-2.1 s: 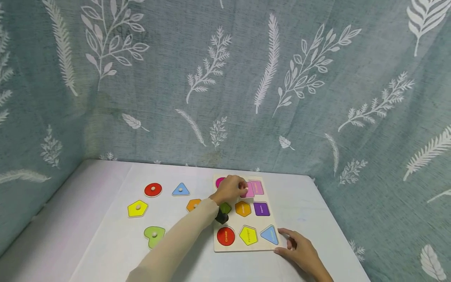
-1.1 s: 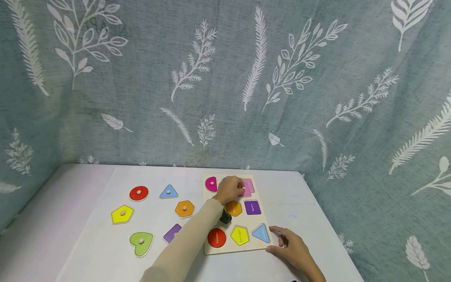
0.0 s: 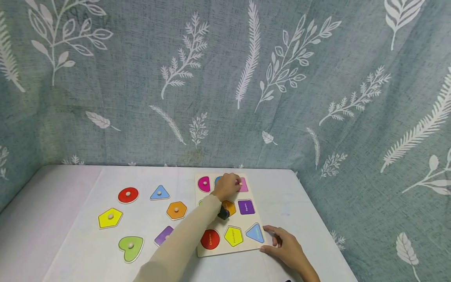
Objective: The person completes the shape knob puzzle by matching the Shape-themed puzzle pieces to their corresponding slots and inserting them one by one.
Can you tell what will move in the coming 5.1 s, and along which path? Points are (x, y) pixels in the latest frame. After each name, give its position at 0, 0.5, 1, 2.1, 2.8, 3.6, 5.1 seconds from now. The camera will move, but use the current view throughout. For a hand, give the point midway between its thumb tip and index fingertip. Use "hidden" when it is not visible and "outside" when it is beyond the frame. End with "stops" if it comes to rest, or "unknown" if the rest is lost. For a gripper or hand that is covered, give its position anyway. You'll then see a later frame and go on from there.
green heart puzzle piece: (130, 248) (130, 248) (130, 248) (130, 248) (130, 248) (129, 249) (138, 235)
left hand: (234, 184) (226, 182) (203, 187) (143, 203) (126, 228) (125, 248) (131, 235)

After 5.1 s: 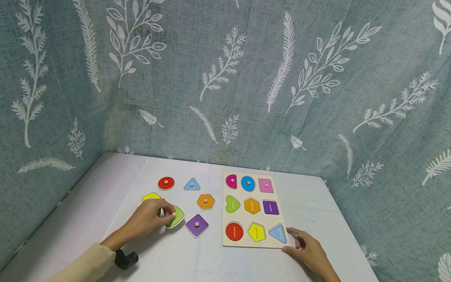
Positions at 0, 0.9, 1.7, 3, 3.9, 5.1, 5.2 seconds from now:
green heart puzzle piece: (174, 216) (195, 208) (210, 204) (231, 204) stops
left hand: (169, 216) (189, 208) (206, 204) (225, 202) (227, 203) (203, 197) (201, 198)

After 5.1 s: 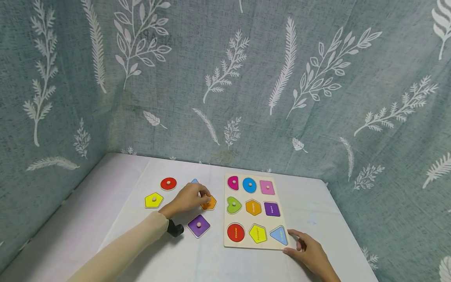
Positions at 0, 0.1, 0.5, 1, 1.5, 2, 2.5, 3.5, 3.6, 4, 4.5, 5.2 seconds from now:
orange hexagon puzzle piece: (209, 203) (209, 203) (208, 203) (208, 202) (208, 202) (209, 201) (213, 199) (237, 199) (239, 199) (245, 203) (249, 204) (253, 205)
left hand: (205, 198) (203, 199) (203, 201) (203, 201) (204, 202) (203, 202) (206, 200) (229, 200) (232, 200) (238, 203) (241, 204) (245, 204)

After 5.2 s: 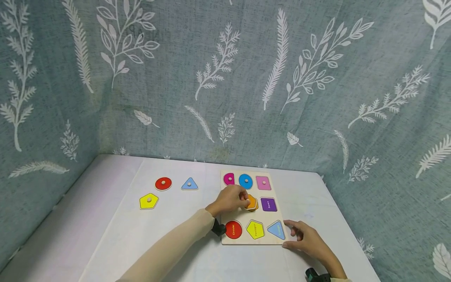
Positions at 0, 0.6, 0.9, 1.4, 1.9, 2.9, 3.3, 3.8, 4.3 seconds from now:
left hand: (242, 202) (244, 203) (244, 204) (241, 202) (220, 193) (194, 214) (192, 220) (191, 224) (191, 224)

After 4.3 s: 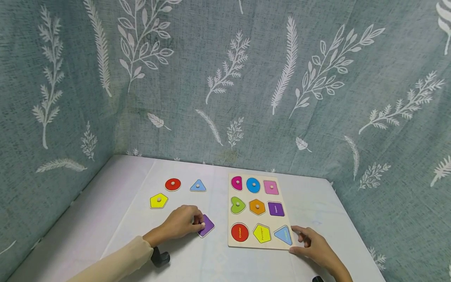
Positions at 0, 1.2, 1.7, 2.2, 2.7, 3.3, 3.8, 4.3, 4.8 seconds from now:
purple square puzzle piece: (204, 226) (220, 211) (232, 211) (244, 210) (254, 209) (265, 208) (269, 210) (274, 211) (275, 209)
left hand: (198, 224) (214, 211) (225, 210) (237, 210) (247, 210) (259, 207) (262, 209) (267, 209) (268, 208)

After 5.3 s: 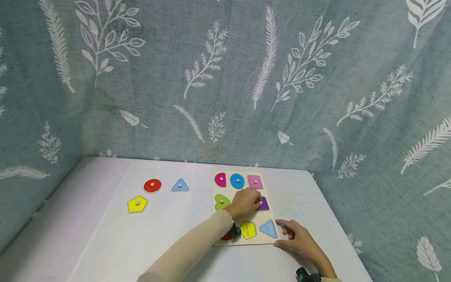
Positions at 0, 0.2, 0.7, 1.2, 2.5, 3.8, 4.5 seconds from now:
left hand: (255, 203) (256, 202) (254, 201) (238, 195) (176, 187) (147, 185) (146, 184)

